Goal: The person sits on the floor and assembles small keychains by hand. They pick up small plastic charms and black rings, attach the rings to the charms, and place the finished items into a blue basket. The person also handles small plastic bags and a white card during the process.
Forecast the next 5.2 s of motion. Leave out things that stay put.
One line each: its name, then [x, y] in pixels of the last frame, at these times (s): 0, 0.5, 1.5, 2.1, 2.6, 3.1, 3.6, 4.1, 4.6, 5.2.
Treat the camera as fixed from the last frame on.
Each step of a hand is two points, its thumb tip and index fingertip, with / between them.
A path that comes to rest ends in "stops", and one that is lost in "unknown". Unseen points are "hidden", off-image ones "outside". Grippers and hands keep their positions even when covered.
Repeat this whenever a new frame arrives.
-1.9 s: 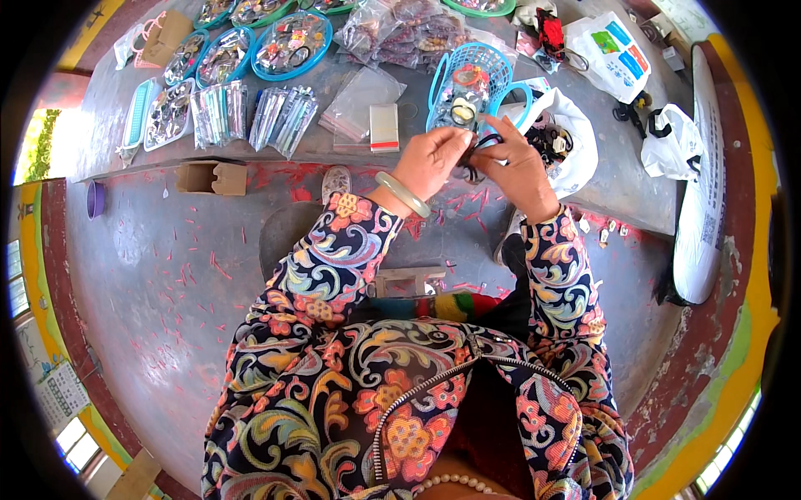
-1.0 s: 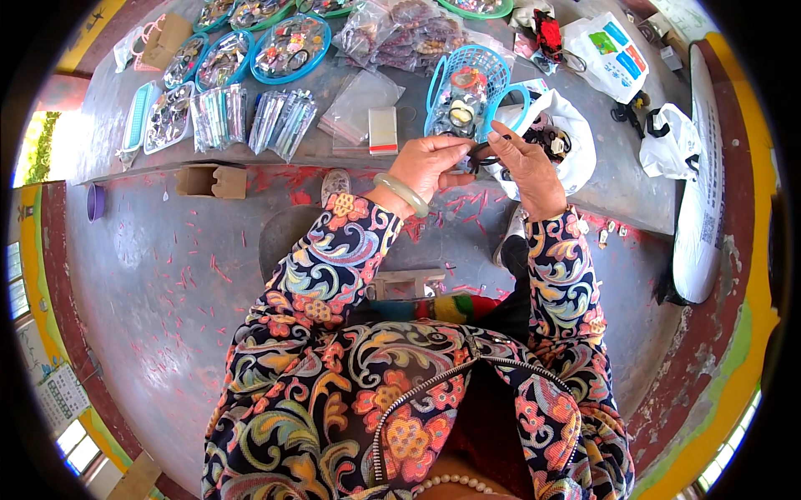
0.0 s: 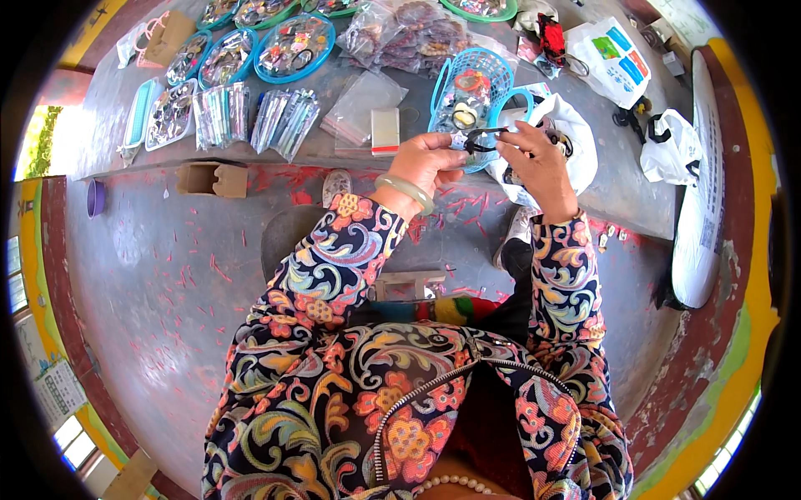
black elastic rings with charms: [481, 140] [483, 142] [483, 138] [479, 142] [477, 148] [478, 156] [475, 148] [476, 152] [471, 148] [459, 118]
left hand: [461, 152]/[459, 143] [463, 149]/[465, 140] [462, 146]/[468, 140] [464, 149]/[468, 142] [466, 158]/[469, 144] [472, 165]/[475, 152] [462, 154]/[467, 151] [463, 158]/[467, 151] [461, 157]/[465, 151] [442, 132]/[444, 124]
right hand: [502, 146]/[503, 137] [496, 155]/[490, 145] [505, 145]/[497, 143] [496, 151]/[485, 147] [494, 156]/[481, 155] [493, 157]/[475, 161] [500, 153]/[485, 158] [491, 160]/[479, 166] [489, 166]/[479, 170] [524, 130]/[510, 126]

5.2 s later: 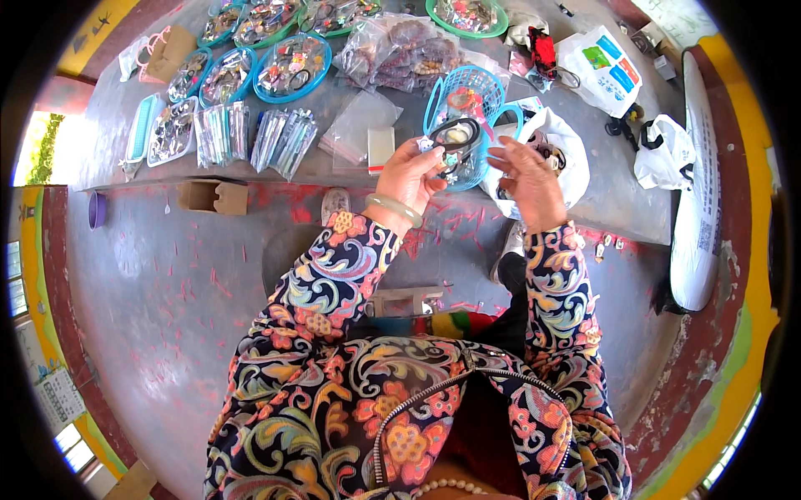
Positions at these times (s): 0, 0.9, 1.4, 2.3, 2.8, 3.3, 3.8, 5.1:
black elastic rings with charms: [452, 136] [475, 154] [465, 176] [457, 174] [456, 174] [457, 172] [455, 172] [463, 183]
small clear plastic bag: [493, 141] [500, 155] [474, 166] [461, 160] [464, 162] [465, 162] [460, 160] [468, 169]
thin red peel-off strip: [488, 130] [480, 145] [475, 154] [460, 142] [464, 145] [466, 145] [460, 141] [464, 155]
left hand: [436, 150]/[438, 143] [457, 168]/[461, 164] [459, 166]/[465, 163] [441, 152]/[450, 157] [446, 159]/[453, 159] [442, 153]/[452, 156] [441, 153]/[449, 154] [449, 160]/[460, 158]
right hand: [515, 145]/[502, 141] [519, 143]/[506, 143] [493, 150]/[483, 157] [483, 159]/[475, 161] [479, 163]/[473, 166] [478, 162]/[471, 162] [475, 164]/[468, 160] [493, 161]/[485, 160]

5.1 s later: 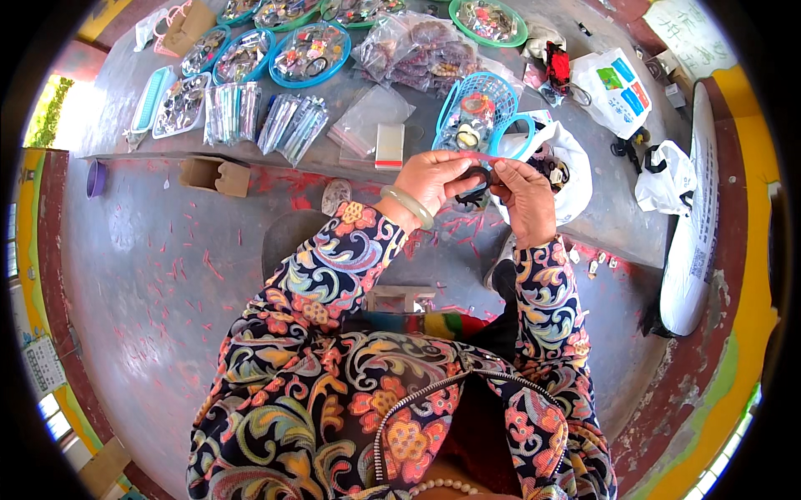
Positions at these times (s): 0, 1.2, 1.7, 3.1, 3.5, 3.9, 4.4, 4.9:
black elastic rings with charms: [473, 182] [474, 187] hidden hidden hidden hidden [473, 178] [439, 148]
small clear plastic bag: [479, 170] [477, 179] hidden hidden hidden hidden [477, 171] [442, 142]
thin red peel-off strip: [477, 156] hidden hidden hidden hidden hidden [502, 166] [493, 174]
left hand: [462, 159]/[473, 159] [475, 177]/[481, 177] [471, 186]/[476, 182] [477, 181]/[487, 175] [475, 178]/[484, 172] [478, 180]/[486, 174] [468, 160]/[479, 165] [424, 125]/[434, 126]
right hand: [505, 165]/[496, 163] [488, 178]/[487, 168] [485, 185]/[485, 179] [491, 177]/[493, 173] [488, 177]/[490, 169] [492, 177]/[493, 174] [514, 164]/[514, 160] [505, 178]/[505, 171]

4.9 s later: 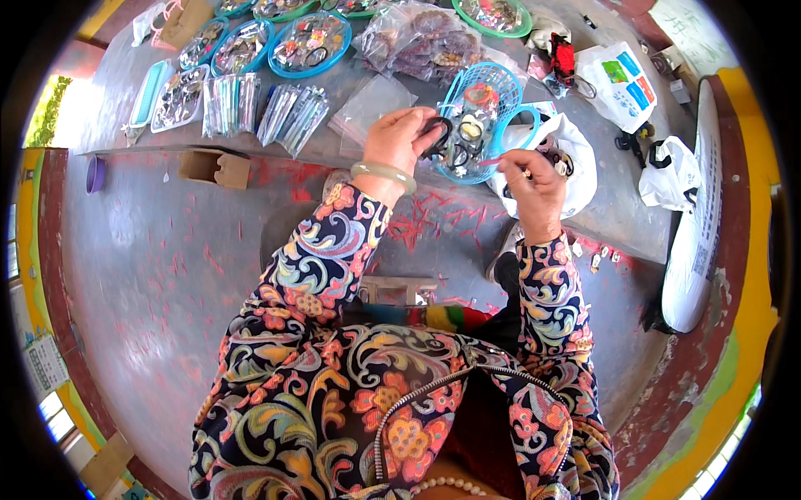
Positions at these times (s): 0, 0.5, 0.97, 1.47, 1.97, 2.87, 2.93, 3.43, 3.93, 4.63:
black elastic rings with charms: [434, 135] [443, 137] [451, 139] [451, 142] [453, 142] [456, 142] [457, 142] [455, 146] [457, 152] [483, 158]
small clear plastic bag: [438, 129] hidden hidden hidden hidden hidden hidden hidden hidden [491, 151]
left hand: [419, 112]/[429, 112] [428, 112]/[437, 112] [434, 114]/[444, 115] [438, 115]/[450, 117] unknown
right hand: [503, 167]/[503, 159] [456, 239]/[437, 235] [465, 239]/[445, 235] [444, 245]/[420, 234] [451, 247]/[434, 225] [456, 223]/[434, 210] [456, 225]/[434, 214] [627, 261]/[622, 230] [590, 286]/[586, 286] [497, 151]/[494, 144]

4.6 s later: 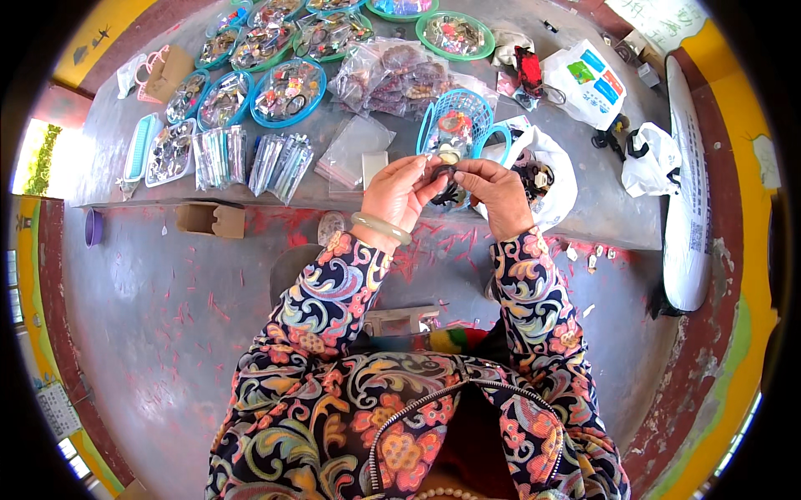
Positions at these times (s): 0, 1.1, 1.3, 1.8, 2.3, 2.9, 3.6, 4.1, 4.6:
black elastic rings with charms: [447, 185] [447, 199] [446, 200] [448, 203] [447, 200] [450, 204] [449, 203] [443, 192] [448, 200]
left hand: [417, 161]/[432, 157] [438, 175]/[445, 174] [437, 177]/[445, 178] [437, 177]/[447, 177] [434, 176]/[444, 172] [428, 177]/[440, 172] [440, 178]/[448, 177] stops
right hand: [460, 176]/[457, 169] [462, 180]/[458, 174] [463, 180]/[458, 176] [461, 180]/[456, 176] [464, 183]/[456, 173] [471, 184]/[462, 182] [470, 188]/[461, 186] [469, 173]/[465, 158] [461, 183]/[464, 179]

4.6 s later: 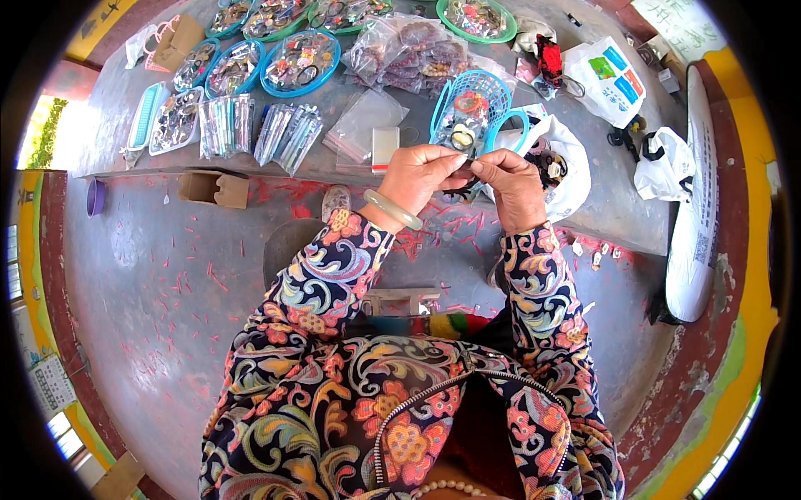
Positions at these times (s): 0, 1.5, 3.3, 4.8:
black elastic rings with charms: [463, 182] [467, 178] [470, 164] [476, 167]
left hand: [456, 157]/[466, 157] [451, 149]/[461, 154] [468, 183]/[466, 170] [443, 144]/[455, 150]
right hand: [478, 166]/[481, 162] [486, 162]/[483, 163] [495, 155]/[489, 156] [502, 154]/[492, 157]

